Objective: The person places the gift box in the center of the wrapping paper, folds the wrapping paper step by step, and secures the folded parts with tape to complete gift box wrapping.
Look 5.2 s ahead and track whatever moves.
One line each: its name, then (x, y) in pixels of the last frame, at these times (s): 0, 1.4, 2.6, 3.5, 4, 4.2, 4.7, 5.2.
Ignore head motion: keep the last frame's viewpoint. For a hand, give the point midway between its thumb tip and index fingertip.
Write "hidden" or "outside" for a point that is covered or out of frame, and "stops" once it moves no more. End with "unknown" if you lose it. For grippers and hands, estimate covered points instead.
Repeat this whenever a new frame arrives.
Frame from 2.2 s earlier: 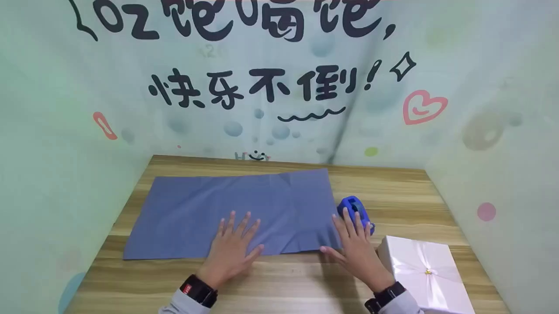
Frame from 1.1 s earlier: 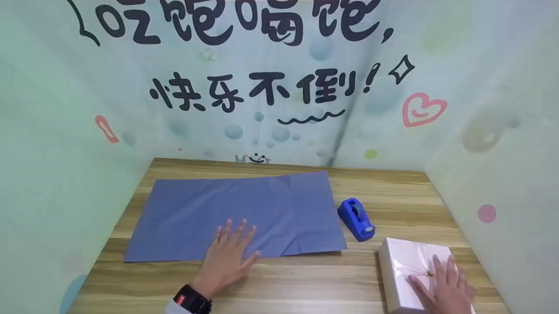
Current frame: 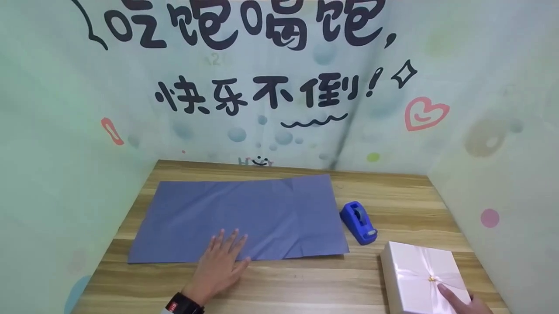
white gift box with ribbon: (428, 279) (384, 267) (283, 226) (244, 207) stops
left hand: (246, 240) (297, 261) (252, 226) (217, 209) (218, 210) (211, 210) (154, 232) (143, 241)
right hand: (446, 286) (403, 269) (367, 256) (370, 265) (357, 254) (348, 247) (340, 238) (336, 242)

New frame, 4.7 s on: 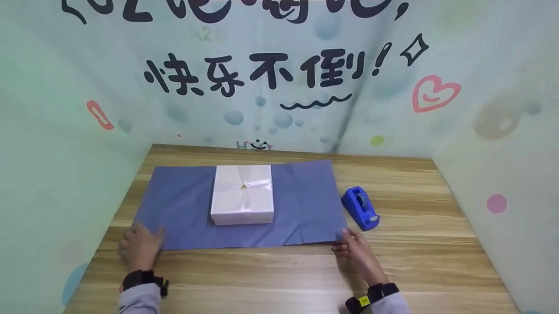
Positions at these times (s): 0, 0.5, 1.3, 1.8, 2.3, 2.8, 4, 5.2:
white gift box with ribbon: (243, 194) (243, 194) (247, 201) (256, 215) (280, 229) (291, 229) stops
blue wrapping paper: (241, 206) (241, 206) (246, 213) (257, 228) (280, 241) (295, 247) (283, 244) (273, 243)
left hand: (150, 220) (139, 229) (136, 232) (144, 246) (165, 260) (222, 246) (307, 281) (268, 215)
right hand: (341, 225) (337, 229) (344, 244) (359, 268) (386, 292) unknown

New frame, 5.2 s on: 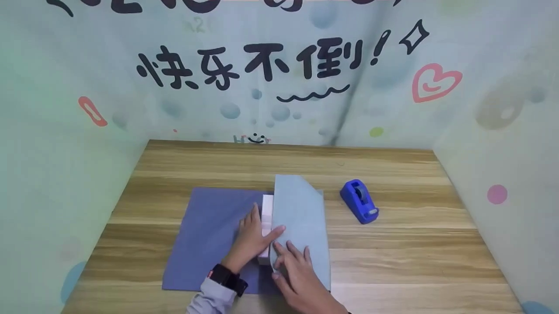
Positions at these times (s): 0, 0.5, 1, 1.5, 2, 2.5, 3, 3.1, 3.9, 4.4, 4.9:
blue wrapping paper: (271, 238) (271, 239) (270, 239) (269, 239) (269, 240) (268, 239) (268, 238) (268, 239) (267, 235) (290, 238) (292, 229)
left hand: (266, 209) (269, 216) (271, 216) (269, 215) (271, 214) (249, 218) (182, 250) (179, 249) (188, 224) (257, 219) (312, 236)
right hand: (275, 262) (319, 219) (318, 214) (302, 216) (279, 225) unknown

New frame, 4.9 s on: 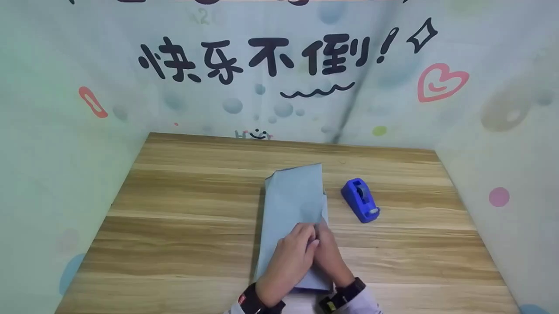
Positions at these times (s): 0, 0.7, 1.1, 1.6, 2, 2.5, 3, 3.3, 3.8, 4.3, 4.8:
blue wrapping paper: (293, 227) (300, 234) (305, 237) (304, 238) (304, 237) (300, 237) (297, 234) (297, 233) (294, 233) (289, 229) (289, 229)
left hand: (314, 234) (334, 248) (338, 258) (274, 218) (277, 224) (272, 221) (269, 219) (269, 217) (273, 216) (296, 222) unknown

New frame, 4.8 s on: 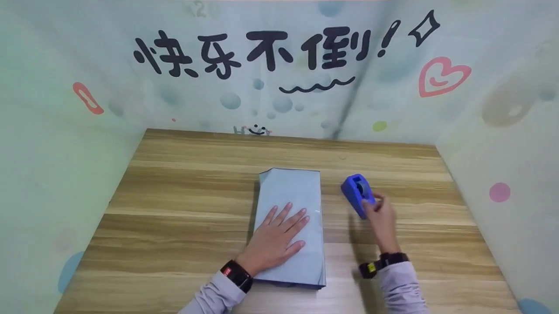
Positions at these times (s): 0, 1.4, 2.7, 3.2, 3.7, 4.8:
piece of clear tape: hidden hidden (377, 211) (381, 216) (323, 216) (317, 212)
right hand: (361, 194) (375, 191) (377, 204) (382, 202) (329, 199) (316, 205)

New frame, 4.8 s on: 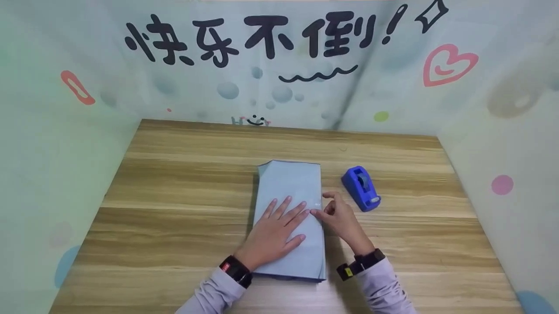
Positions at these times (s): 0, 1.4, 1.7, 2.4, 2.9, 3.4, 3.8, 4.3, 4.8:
blue wrapping paper: (289, 219) (289, 219) (290, 218) (300, 190) stops
piece of clear tape: (318, 205) (318, 211) (318, 210) (326, 180) stops
right hand: (317, 198) (317, 216) (308, 219) (318, 191) (320, 197) (320, 198) (321, 198) (329, 226) (325, 218)

